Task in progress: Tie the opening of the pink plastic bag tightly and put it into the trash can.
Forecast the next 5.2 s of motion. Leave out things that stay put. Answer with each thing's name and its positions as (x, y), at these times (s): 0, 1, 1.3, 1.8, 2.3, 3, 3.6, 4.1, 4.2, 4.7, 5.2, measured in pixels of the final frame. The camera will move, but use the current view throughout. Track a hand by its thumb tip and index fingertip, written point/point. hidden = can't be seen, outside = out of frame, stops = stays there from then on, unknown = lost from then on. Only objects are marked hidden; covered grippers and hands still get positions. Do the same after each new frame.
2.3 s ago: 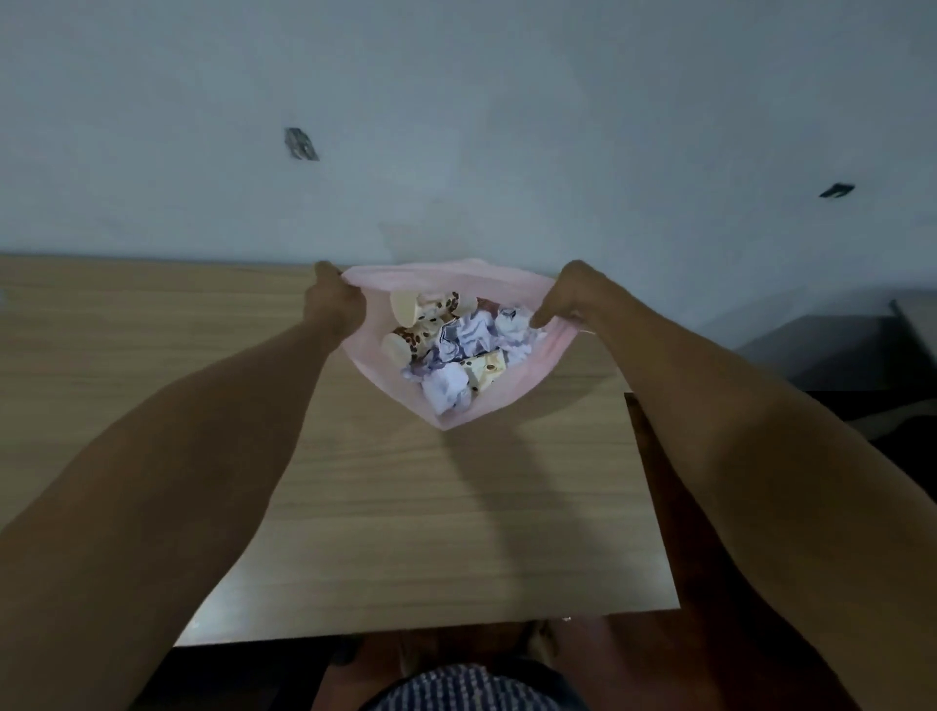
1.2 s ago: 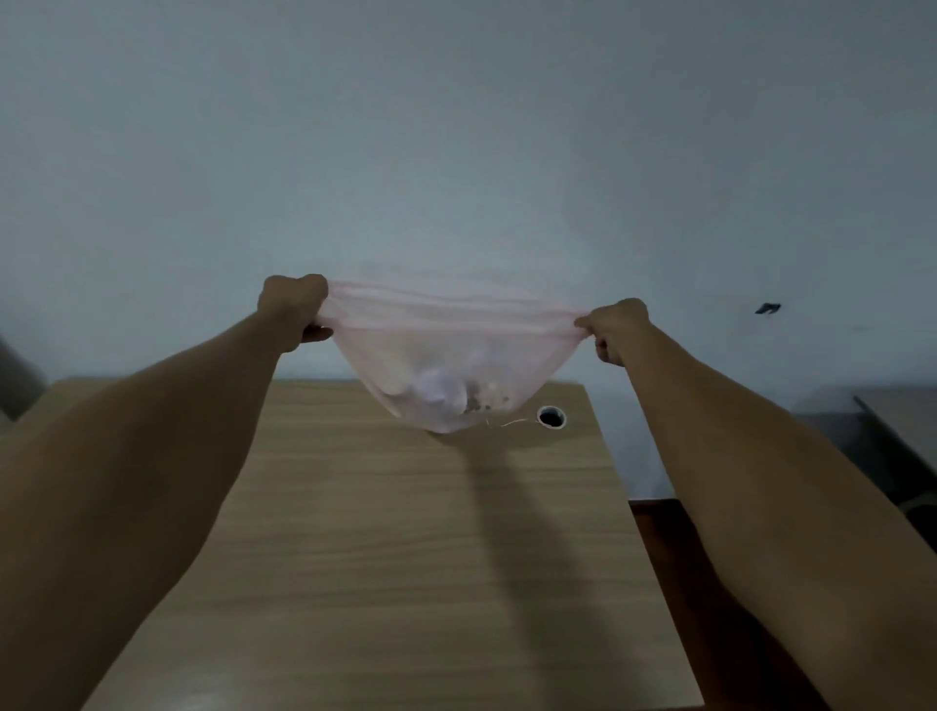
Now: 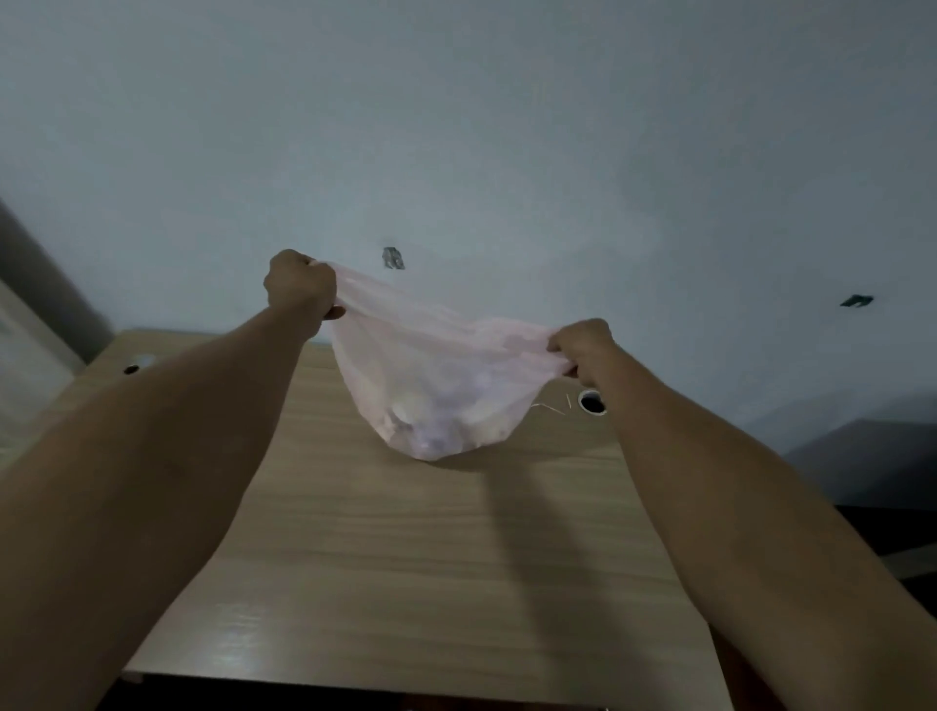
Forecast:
pink plastic bag of paper trash: (436, 378) (473, 365) (470, 375) (483, 393) (479, 399) (473, 407) (468, 410) (470, 413) (467, 414) (466, 414) (454, 415)
left hand: (313, 276)/(322, 275) (331, 299)/(333, 293) (333, 295)/(327, 300) (461, 372)/(457, 320) (455, 338)/(449, 361) (461, 380)/(453, 370) (463, 398)/(455, 382) (467, 384)/(451, 400) (466, 400)/(459, 394) (465, 410)/(464, 410) (474, 416)/(471, 411)
right hand: (551, 355)/(555, 350) (618, 308)/(621, 298) (614, 314)/(614, 326) (601, 338)/(602, 350) (499, 363)/(490, 355) (491, 377)/(492, 386) (486, 385)/(490, 401) (494, 406)/(492, 410) (483, 400)/(485, 404) (530, 404)/(542, 390) (488, 378)/(489, 384)

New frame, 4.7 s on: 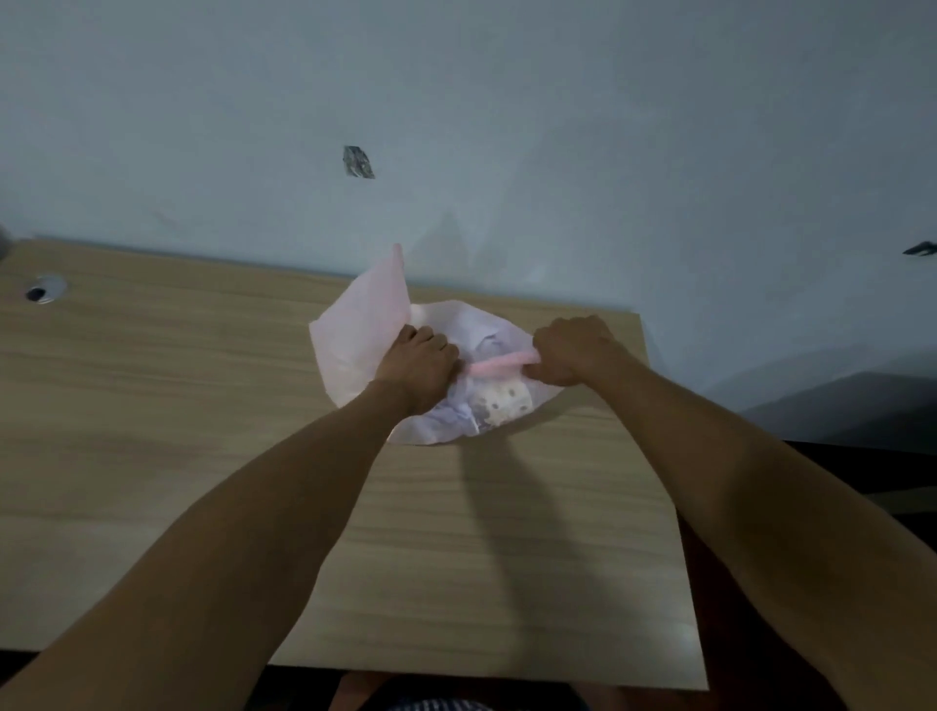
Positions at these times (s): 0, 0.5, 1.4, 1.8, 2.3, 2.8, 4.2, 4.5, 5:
pink plastic bag of paper trash: (448, 372) (433, 375) (425, 384) (448, 384) (463, 385) (460, 399) (461, 457) (471, 445) (475, 451)
left hand: (447, 369)/(446, 367) (457, 377)/(455, 369) (444, 314)/(430, 331) (449, 306)/(442, 286) (453, 279)/(452, 303) (454, 306)/(451, 254) (457, 330)/(463, 341) (480, 320)/(498, 336) (465, 337)/(464, 368)
right hand: (525, 366)/(540, 347) (476, 334)/(477, 340) (440, 366)/(490, 332) (496, 317)/(519, 297) (508, 287)/(519, 297) (515, 306)/(549, 281) (464, 350)/(473, 333) (512, 316)/(505, 325) (497, 350)/(528, 330)

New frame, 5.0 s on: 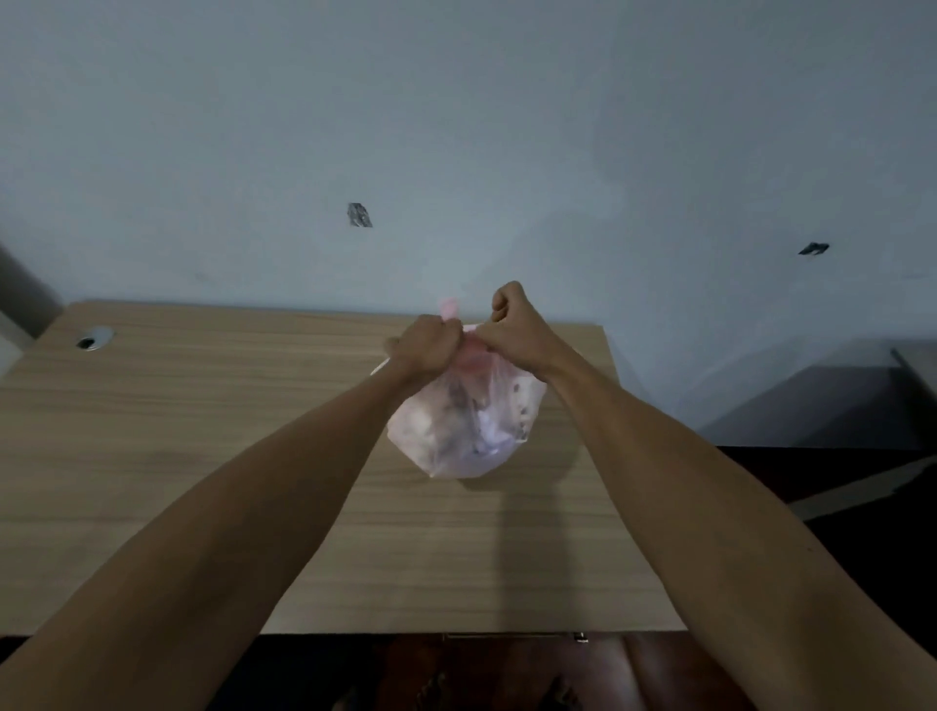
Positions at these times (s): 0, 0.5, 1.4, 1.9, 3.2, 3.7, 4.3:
pink plastic bag of paper trash: (466, 410) (456, 423) (447, 411) (468, 425) (462, 455) (473, 456) (439, 444)
left hand: (450, 321)/(452, 348) (452, 356)/(461, 357) (402, 347)/(394, 369) (462, 345)/(458, 332) (470, 376)/(462, 381) (480, 390)/(447, 384) (441, 382)/(442, 391)
right hand: (475, 326)/(497, 310) (472, 365)/(474, 339) (501, 376)/(501, 390) (492, 357)/(493, 336) (476, 366)/(474, 370) (488, 381)/(483, 381) (466, 402)/(460, 394)

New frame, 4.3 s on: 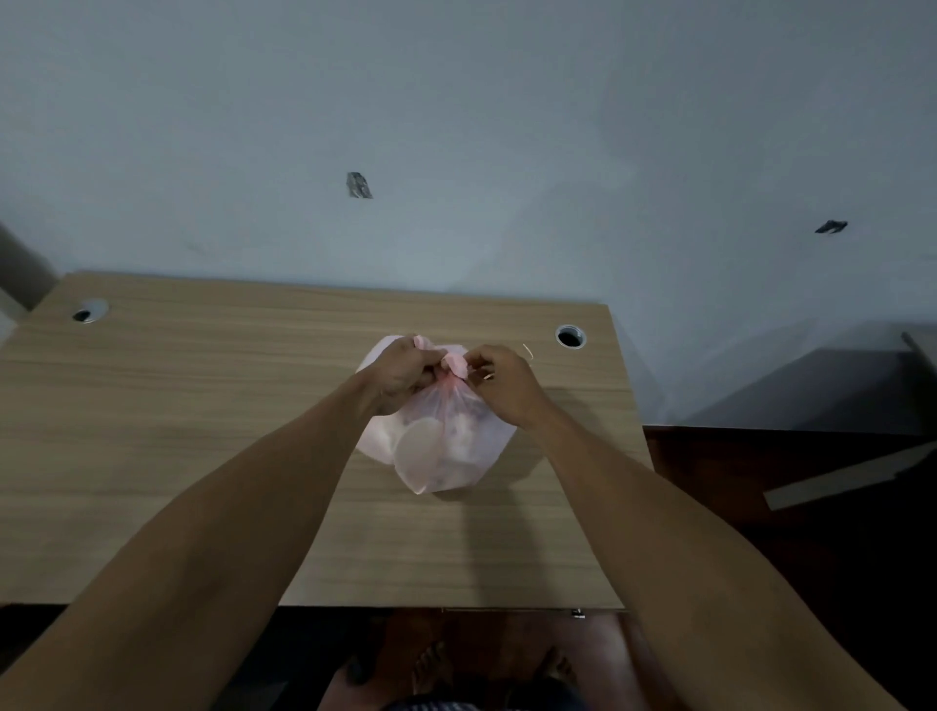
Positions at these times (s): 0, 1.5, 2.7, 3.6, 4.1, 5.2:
pink plastic bag of paper trash: (439, 422) (429, 414) outside hidden hidden outside
left hand: (441, 359)/(443, 369) (396, 367)/(381, 373) outside unknown
right hand: (467, 381)/(461, 373) (472, 371)/(486, 381) outside/(23, 374) unknown

